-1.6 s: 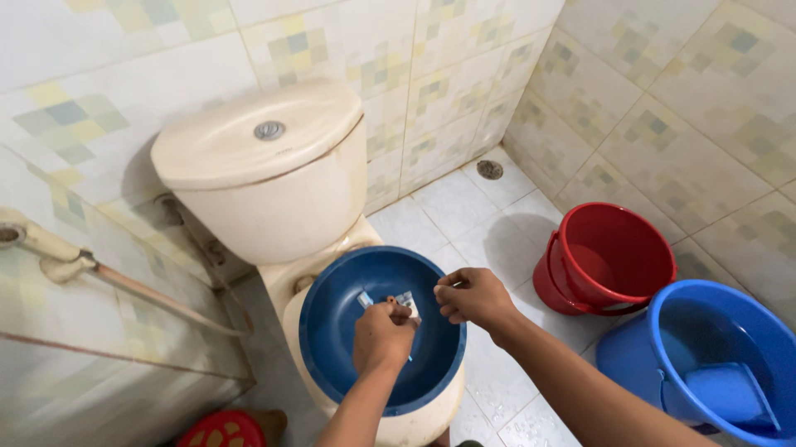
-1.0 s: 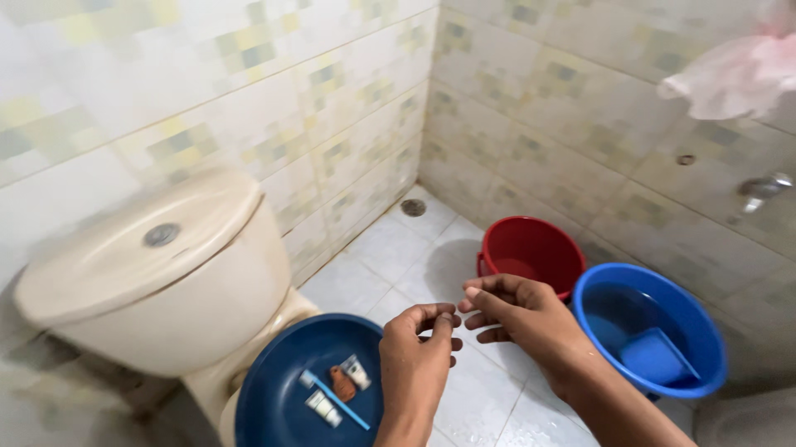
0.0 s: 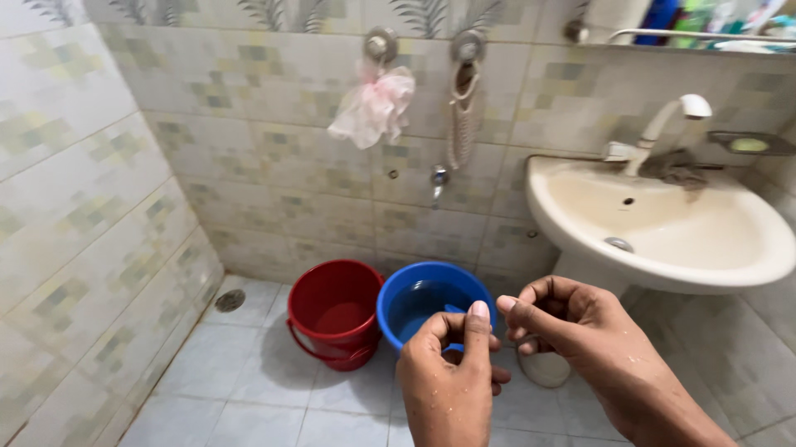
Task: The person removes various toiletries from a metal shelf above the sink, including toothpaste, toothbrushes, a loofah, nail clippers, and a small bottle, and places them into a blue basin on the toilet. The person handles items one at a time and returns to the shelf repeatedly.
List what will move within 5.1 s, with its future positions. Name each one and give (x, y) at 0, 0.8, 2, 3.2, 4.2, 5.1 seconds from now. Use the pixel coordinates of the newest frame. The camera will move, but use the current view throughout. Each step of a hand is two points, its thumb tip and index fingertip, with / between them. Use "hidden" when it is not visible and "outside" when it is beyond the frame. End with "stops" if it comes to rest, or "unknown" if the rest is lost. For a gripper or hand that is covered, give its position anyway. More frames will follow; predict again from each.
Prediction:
teal and clear toothbrush pair: hidden (780, 28) (780, 28) (780, 28) (780, 30) outside
left hand: (482, 297)/(487, 331) (683, 335)/(698, 345) outside outside/(795, 94) (759, 30)/(763, 39) outside
right hand: (508, 301)/(520, 318) (727, 317)/(710, 337) outside outside (785, 35)/(785, 31) outside

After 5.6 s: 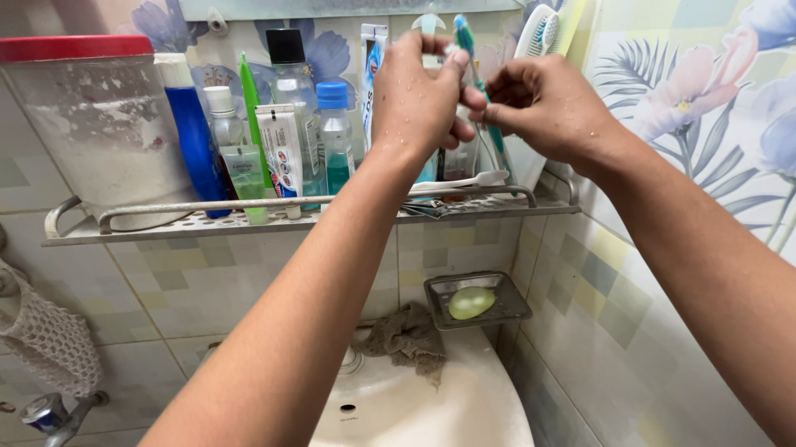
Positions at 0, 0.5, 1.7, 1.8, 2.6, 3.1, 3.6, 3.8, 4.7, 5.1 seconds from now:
teal and clear toothbrush pair: (481, 97) (515, 79) (406, 285) (401, 285) (355, 268) (294, 270) (190, 344) (70, 411) hidden hidden
white toothbrush: (448, 185) (448, 185) (434, 180) (437, 178) (451, 136) (457, 173) (312, 274) (233, 314) outside hidden
left hand: (462, 52)/(453, 50) (511, 55)/(488, 64) (430, 309)/(457, 312) (424, 308)/(452, 310) (380, 288)/(409, 282) (330, 297)/(363, 296) (251, 362)/(296, 356) (159, 422)/(219, 407) unknown
right hand: (477, 108)/(483, 100) (550, 0)/(540, 5) (474, 190)/(470, 164) (476, 185)/(474, 165) (512, 95)/(502, 111) (463, 87)/(461, 117) (269, 185)/(297, 213) (165, 225)/(200, 246) unknown

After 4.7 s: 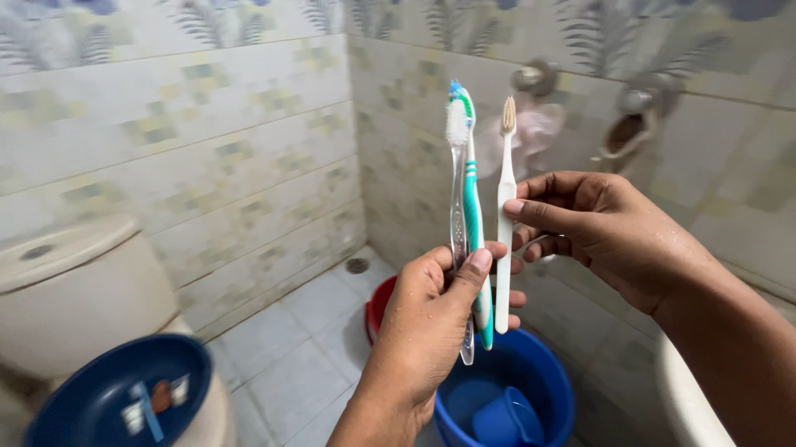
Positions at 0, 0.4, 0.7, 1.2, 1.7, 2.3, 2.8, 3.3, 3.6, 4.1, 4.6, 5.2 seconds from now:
teal and clear toothbrush pair: (466, 221) (190, 261) (61, 296) outside outside outside outside outside outside outside (42, 392) (51, 400)
white toothbrush: (506, 214) (266, 240) (149, 268) (24, 261) outside outside outside outside outside outside (61, 392) (68, 400)
left hand: (486, 247)/(509, 254) (283, 265)/(324, 262) (205, 287)/(251, 291) (105, 286)/(147, 287) (11, 261)/(57, 263) outside/(12, 275) outside (6, 340)/(19, 344) (55, 376)/(59, 379) (130, 409)/(126, 412) (146, 417)/(145, 421) (154, 422)/(149, 421)
right hand: (518, 205)/(508, 211) (335, 228)/(337, 222) (247, 253)/(252, 245) (126, 269)/(142, 255) (7, 248)/(29, 242) outside/(12, 246) outside/(10, 265) (21, 326)/(51, 322) (60, 356)/(74, 357) (132, 391)/(138, 391) (156, 409)/(161, 403) (158, 414)/(164, 408)

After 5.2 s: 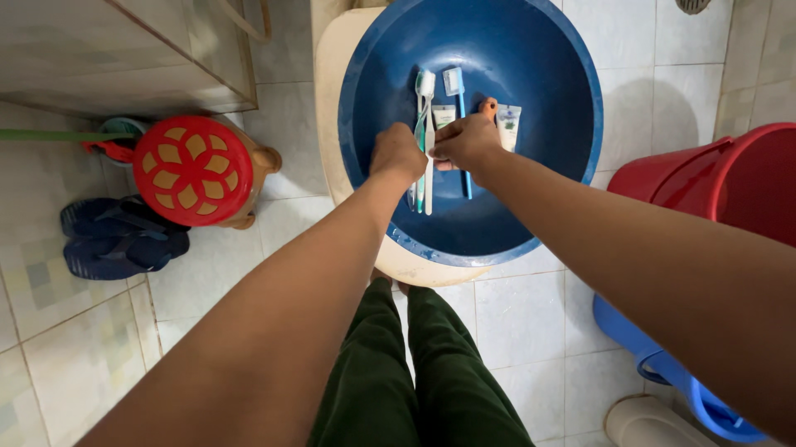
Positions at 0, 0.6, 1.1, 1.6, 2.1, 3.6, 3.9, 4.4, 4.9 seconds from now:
teal and clear toothbrush pair: (419, 140) (420, 134) (425, 122) (425, 122) (425, 122) hidden hidden hidden hidden
white toothbrush: (430, 147) (432, 141) (433, 128) (433, 128) (433, 128) hidden hidden hidden hidden
left hand: (420, 155)/(410, 143) (422, 159)/(413, 149) (451, 165)/(426, 154) (465, 160)/(457, 155) (517, 188)/(508, 181) outside outside outside outside
right hand: (431, 151)/(435, 141) (438, 154)/(443, 146) (450, 157)/(449, 152) (473, 156)/(472, 156) (531, 191)/(523, 191) outside outside outside outside

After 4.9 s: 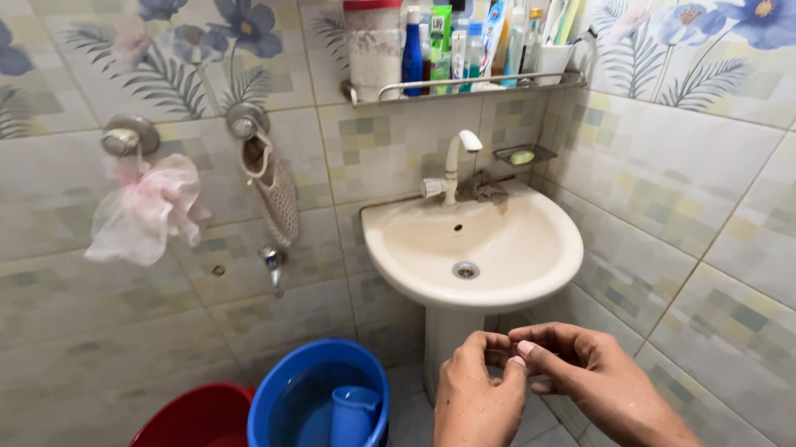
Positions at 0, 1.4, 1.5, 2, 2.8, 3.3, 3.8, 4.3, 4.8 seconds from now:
small white toothpaste tube: (458, 57) (458, 57) (458, 57) (458, 57) (462, 50) (475, 31) (499, 43) (498, 77) (501, 88)
small translucent green tube: (440, 75) (440, 75) (440, 75) (440, 75) (444, 67) (439, 65) (437, 71) (438, 52) (459, 68)
left hand: (518, 352)/(508, 343) (488, 145)/(484, 150) (488, 130)/(483, 133) (454, 60)/(449, 57) (439, 55)/(432, 51) (443, 64)/(431, 60) (438, 72)/(431, 69) (443, 49)/(435, 48) (462, 52)/(461, 62)
right hand: (525, 340)/(521, 339) (495, 141)/(490, 150) (494, 128)/(488, 136) (479, 66)/(476, 72) (464, 58)/(467, 64) (477, 39)/(479, 44) (504, 48)/(501, 56) (503, 84)/(503, 91) (507, 95)/(504, 103)

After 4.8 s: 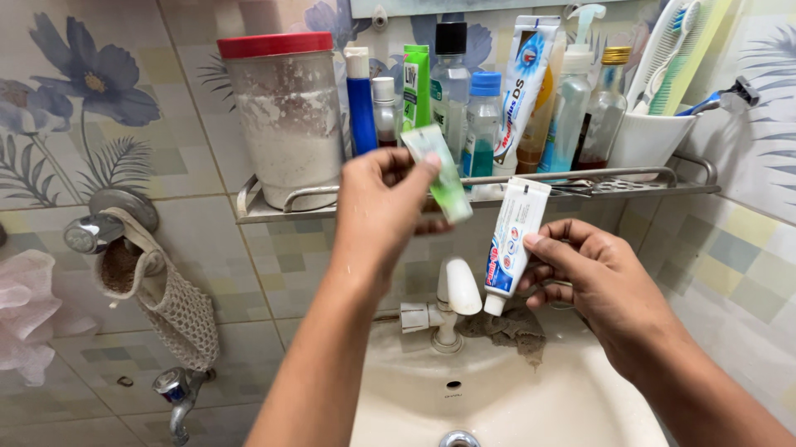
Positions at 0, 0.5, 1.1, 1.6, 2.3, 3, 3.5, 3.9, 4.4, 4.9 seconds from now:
small white toothpaste tube: (512, 242) (497, 310) (454, 396) outside outside outside hidden hidden hidden hidden
small translucent green tube: (438, 174) (434, 319) (391, 419) outside outside hidden hidden hidden hidden hidden
left hand: (433, 157)/(439, 167) (425, 301)/(428, 298) (374, 399)/(377, 393) outside outside unknown
right hand: (534, 237)/(529, 247) (519, 304)/(512, 319) (479, 387)/(479, 393) outside outside outside unknown

